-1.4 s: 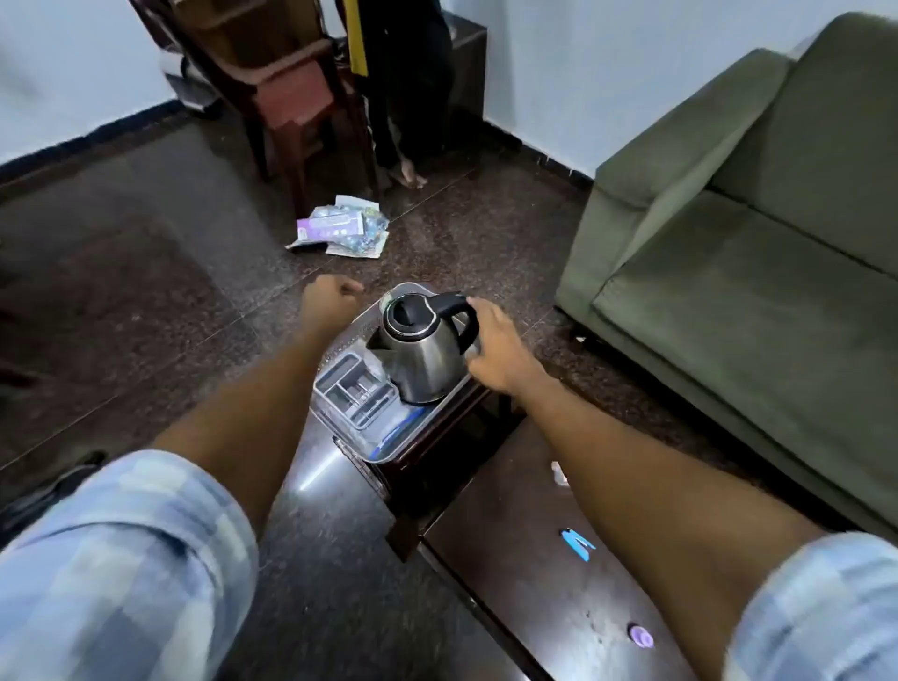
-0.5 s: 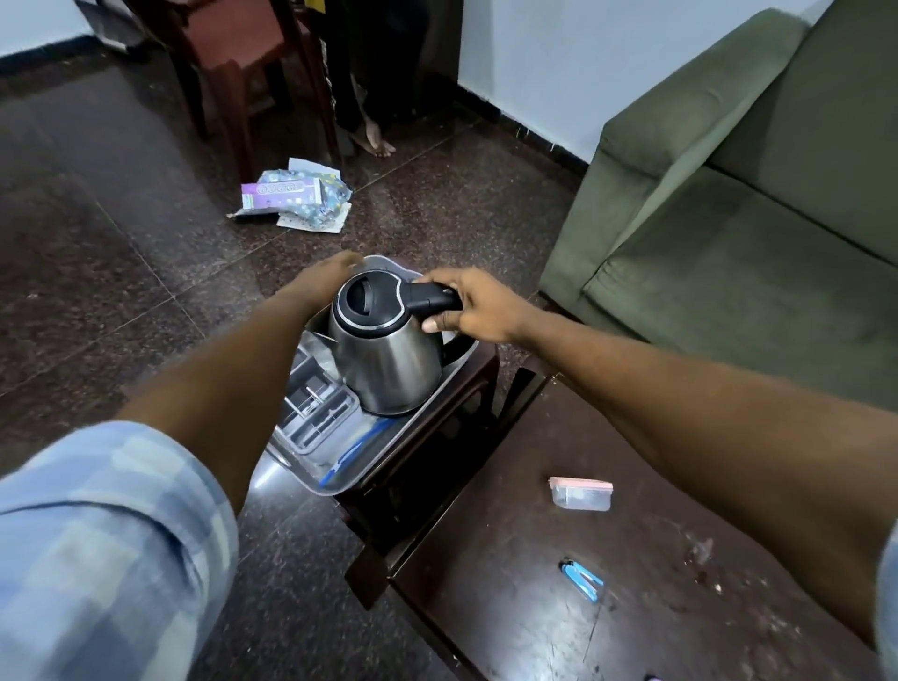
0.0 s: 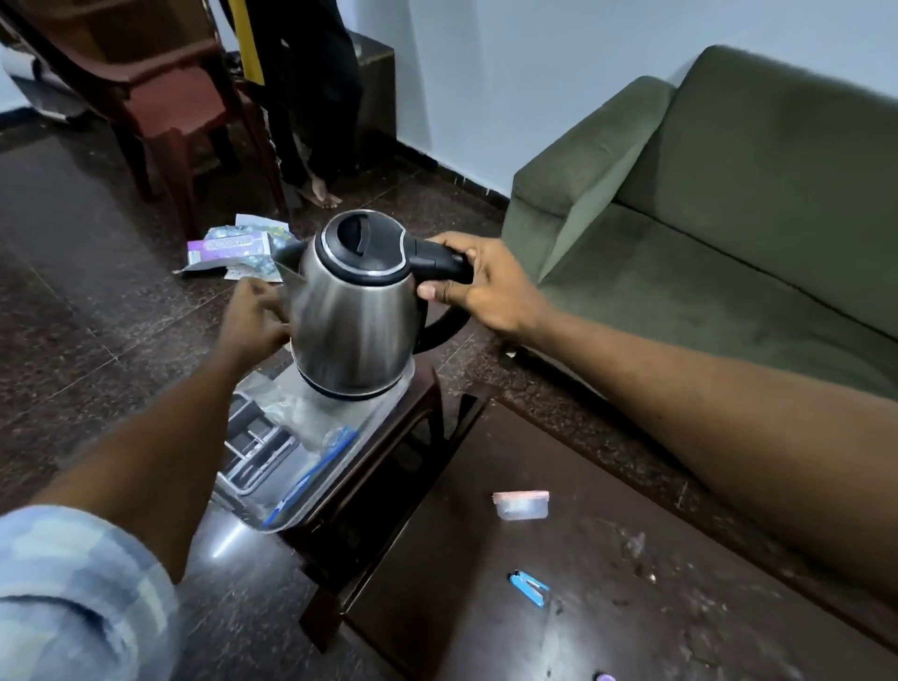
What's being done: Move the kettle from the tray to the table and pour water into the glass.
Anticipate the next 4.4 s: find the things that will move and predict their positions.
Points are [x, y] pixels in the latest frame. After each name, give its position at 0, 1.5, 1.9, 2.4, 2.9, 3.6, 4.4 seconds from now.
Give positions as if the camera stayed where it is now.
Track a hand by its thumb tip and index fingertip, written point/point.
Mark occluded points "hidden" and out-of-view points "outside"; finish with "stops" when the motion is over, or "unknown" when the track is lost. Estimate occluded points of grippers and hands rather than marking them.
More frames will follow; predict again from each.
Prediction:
steel electric kettle: [359, 306] [823, 647] outside outside outside outside outside
clear drinking glass: [281, 302] [686, 556] [665, 603] [662, 592] stops
left hand: [297, 328]/[285, 318] [695, 589]/[690, 514] [679, 634]/[675, 556] [672, 629]/[667, 550] [676, 621]/[666, 542] stops
right hand: [424, 291]/[422, 262] [842, 656]/[873, 652] outside outside outside [836, 679]/outside [856, 669]/outside

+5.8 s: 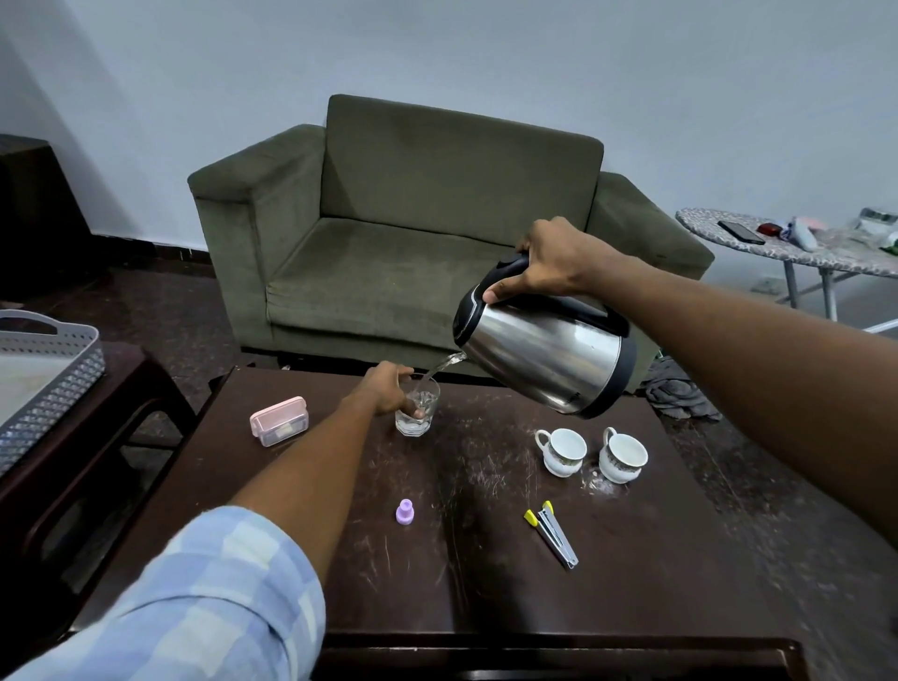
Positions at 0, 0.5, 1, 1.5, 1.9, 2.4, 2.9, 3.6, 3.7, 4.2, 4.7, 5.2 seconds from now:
steel electric kettle: [542, 341] [544, 349] [538, 358] [516, 397] [497, 399] [485, 404] [500, 407] [496, 402] [497, 401] [497, 401] [489, 392] [505, 382]
clear drinking glass: [417, 406] [416, 406] [416, 404] [416, 405] [418, 405] [412, 404] [408, 402] [406, 403] [406, 403] [402, 400] [413, 397] [434, 391]
left hand: [422, 421]/[406, 373] [421, 422]/[405, 374] [423, 419]/[406, 373] [423, 418]/[410, 371] [437, 424]/[412, 372] [431, 418]/[403, 379] [427, 417]/[398, 376] [427, 417]/[396, 376] [426, 417]/[397, 374] [420, 419]/[390, 367] [432, 410]/[402, 366] [452, 405]/[423, 360]
right hand: [479, 297]/[525, 282] [483, 307]/[524, 292] [486, 312]/[535, 306] [497, 339]/[526, 352] [510, 358]/[531, 378] [504, 372]/[534, 409] [545, 385]/[538, 418] [540, 381]/[563, 408] [541, 379]/[561, 405] [565, 362]/[558, 363] [504, 389]/[521, 379] [506, 377]/[533, 371]

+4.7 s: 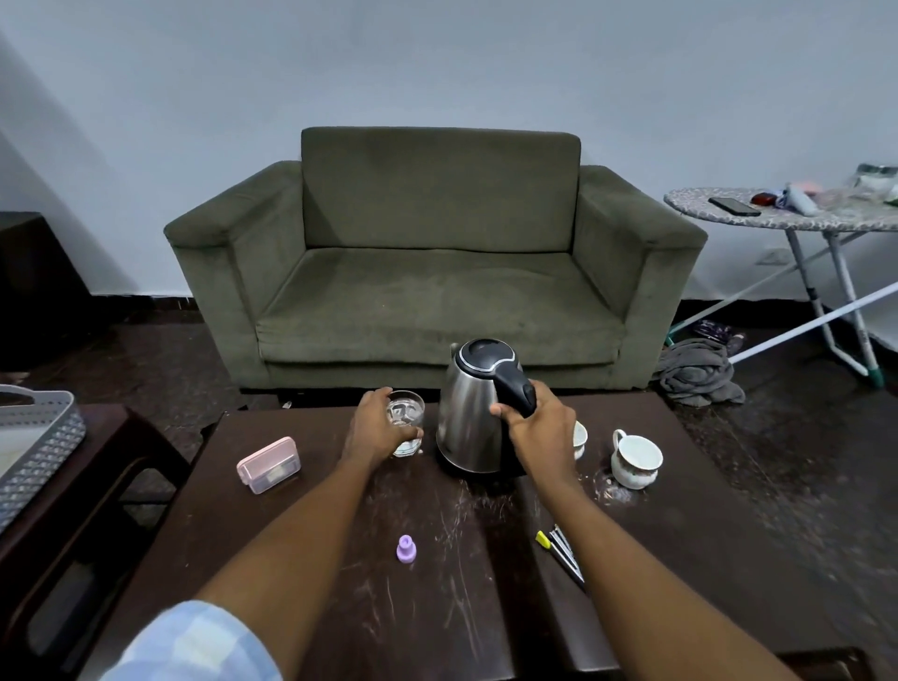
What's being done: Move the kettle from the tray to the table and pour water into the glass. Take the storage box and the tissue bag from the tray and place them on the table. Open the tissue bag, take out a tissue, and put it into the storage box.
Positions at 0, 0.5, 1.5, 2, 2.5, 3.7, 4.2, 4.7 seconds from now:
steel electric kettle: [481, 409] [499, 395] stops
clear drinking glass: [406, 423] [427, 414] stops
grey compartment storage box: hidden hidden outside outside outside [315, 583] [261, 660] [261, 660]
clear zip bag with blue seal: hidden hidden outside outside outside [456, 444] [451, 377] [449, 251]
folded white tissues: hidden hidden hidden hidden hidden [453, 456] [447, 384] [438, 265]
left hand: [424, 435]/[389, 392] [445, 427]/[411, 383] outside outside outside [344, 542]/[341, 503] [412, 364]/[435, 299] [404, 153]/[417, 158]
right hand: [495, 405]/[512, 392] [496, 391]/[525, 381] [50, 431]/[49, 406] outside outside [494, 455]/[500, 447] [509, 297]/[529, 300] [538, 133]/[580, 155]

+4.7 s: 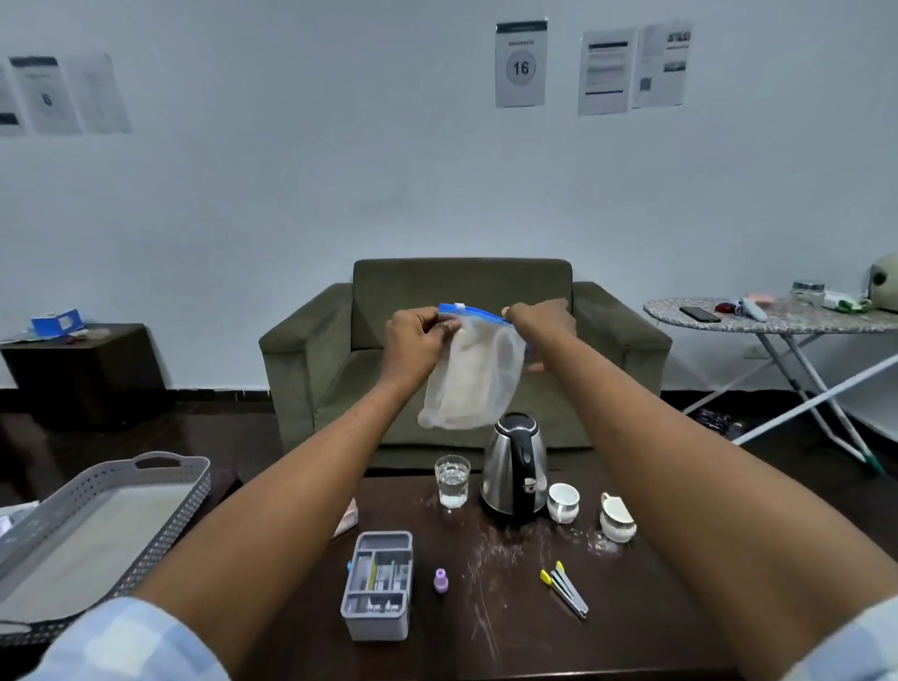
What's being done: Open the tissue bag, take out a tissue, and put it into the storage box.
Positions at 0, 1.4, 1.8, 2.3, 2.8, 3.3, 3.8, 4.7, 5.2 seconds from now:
clear zip bag with blue seal: [473, 368] [467, 345] [482, 342] [479, 338] [493, 347] [485, 368] [500, 365] [358, 481] [333, 617]
folded white tissues: [467, 375] [459, 350] [472, 348] [468, 346] [484, 355] [471, 371] [491, 379] [448, 373] [394, 497]
left hand: [452, 325]/[457, 326] [440, 275]/[441, 278] [440, 271]/[442, 275] [450, 268]/[457, 275] [451, 269]/[461, 270] [452, 277]/[460, 281] [477, 293]/[483, 295] [411, 397]/[414, 368] [370, 529]/[369, 517]
right hand: [514, 314]/[539, 318] [500, 304]/[497, 292] [501, 282]/[496, 286] [512, 293]/[483, 292] [497, 289]/[501, 279] [507, 299]/[496, 306] [497, 364]/[513, 330] [459, 336]/[455, 328] [387, 531]/[394, 502]

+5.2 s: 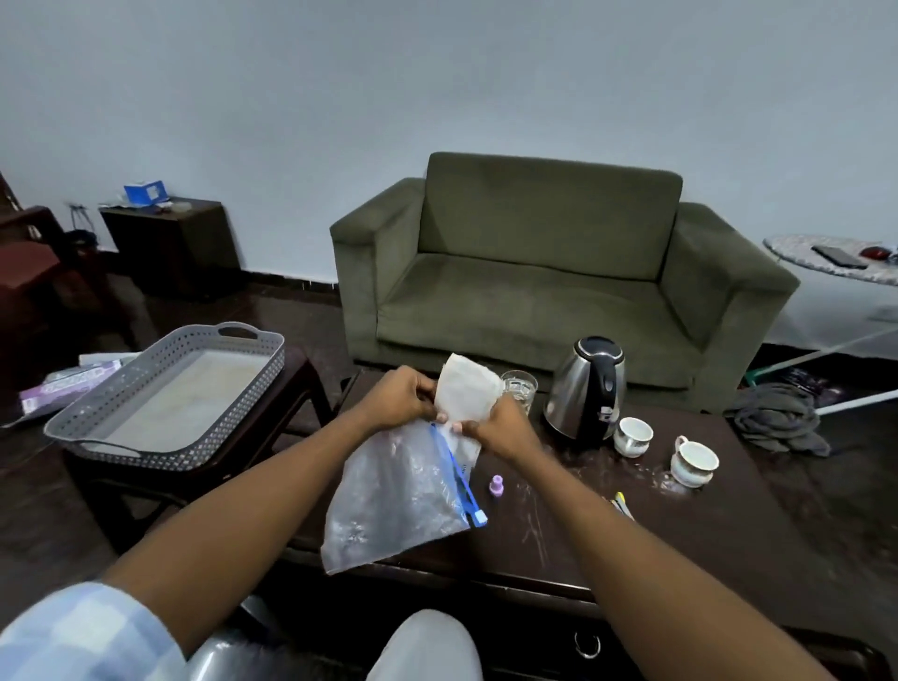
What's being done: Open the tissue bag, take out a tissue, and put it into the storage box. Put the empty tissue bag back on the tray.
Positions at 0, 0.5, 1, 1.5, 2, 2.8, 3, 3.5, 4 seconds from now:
grey compartment storage box: [449, 474] [443, 470] [441, 474] [440, 469] [457, 428] [461, 409] stops
clear zip bag with blue seal: [398, 498] [366, 555] [360, 559] [359, 553] [375, 523] [389, 449] [429, 410] [560, 327] [597, 295]
folded white tissues: [466, 400] [444, 474] [437, 481] [435, 485] [464, 424] [464, 389] stops
left hand: [440, 426]/[439, 415] [419, 490]/[424, 476] [422, 504]/[420, 469] [410, 498]/[421, 455] [409, 454]/[400, 443] [410, 391]/[427, 358] [431, 348]/[447, 310] [498, 265]/[499, 194] [656, 198]/[666, 199]
right hand: [457, 432]/[464, 405] [452, 493]/[449, 491] [453, 484]/[462, 473] [454, 512]/[443, 502] [484, 458]/[474, 456] [474, 381]/[474, 379] [484, 364]/[474, 366] [614, 278]/[621, 250] [680, 217]/[700, 200]

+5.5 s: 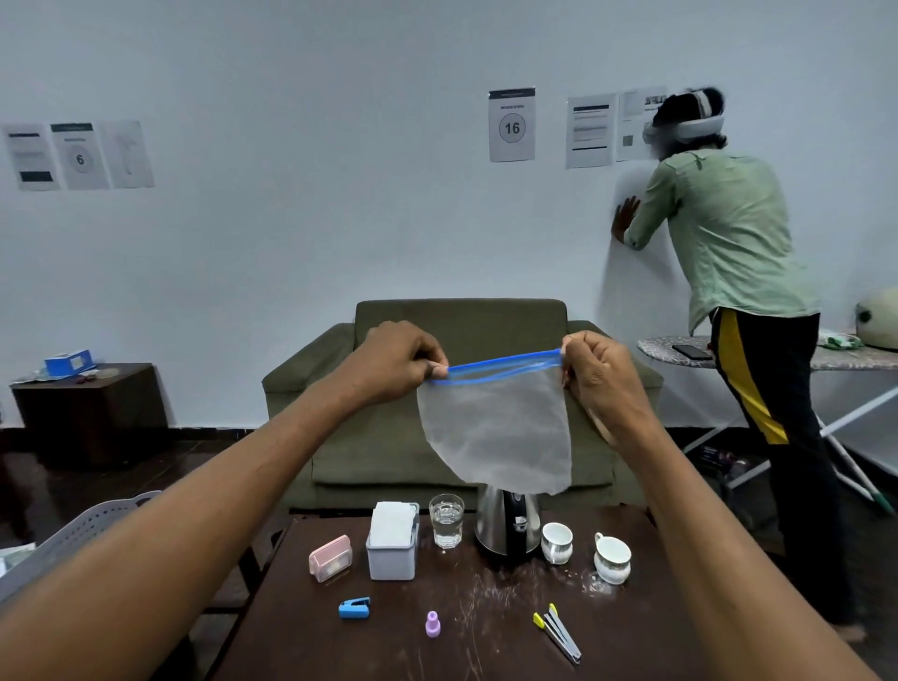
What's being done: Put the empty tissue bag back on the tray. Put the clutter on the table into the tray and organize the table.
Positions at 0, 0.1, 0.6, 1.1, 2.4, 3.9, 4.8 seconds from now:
clear zip bag with blue seal: [498, 421] [485, 420] [472, 387] [454, 379] [38, 619] [64, 602] [64, 602]
small pink-lidded container: [330, 557] [330, 557] [330, 557] [330, 557] [330, 557] [167, 479] [72, 592]
small blue stapler: [354, 608] [354, 608] [354, 608] [354, 608] [354, 608] [222, 523] [131, 590]
left hand: [438, 371]/[440, 375] [425, 370]/[428, 376] [424, 329]/[395, 324] [420, 387]/[427, 339] [3, 629]/outside [167, 502]/[157, 494] [345, 565]/[358, 551]
right hand: [561, 349]/[562, 363] [545, 348]/[543, 355] [509, 371]/[522, 358] [490, 387]/[500, 349] [101, 627]/[119, 614] [226, 541]/[240, 534] [440, 555]/[442, 550]

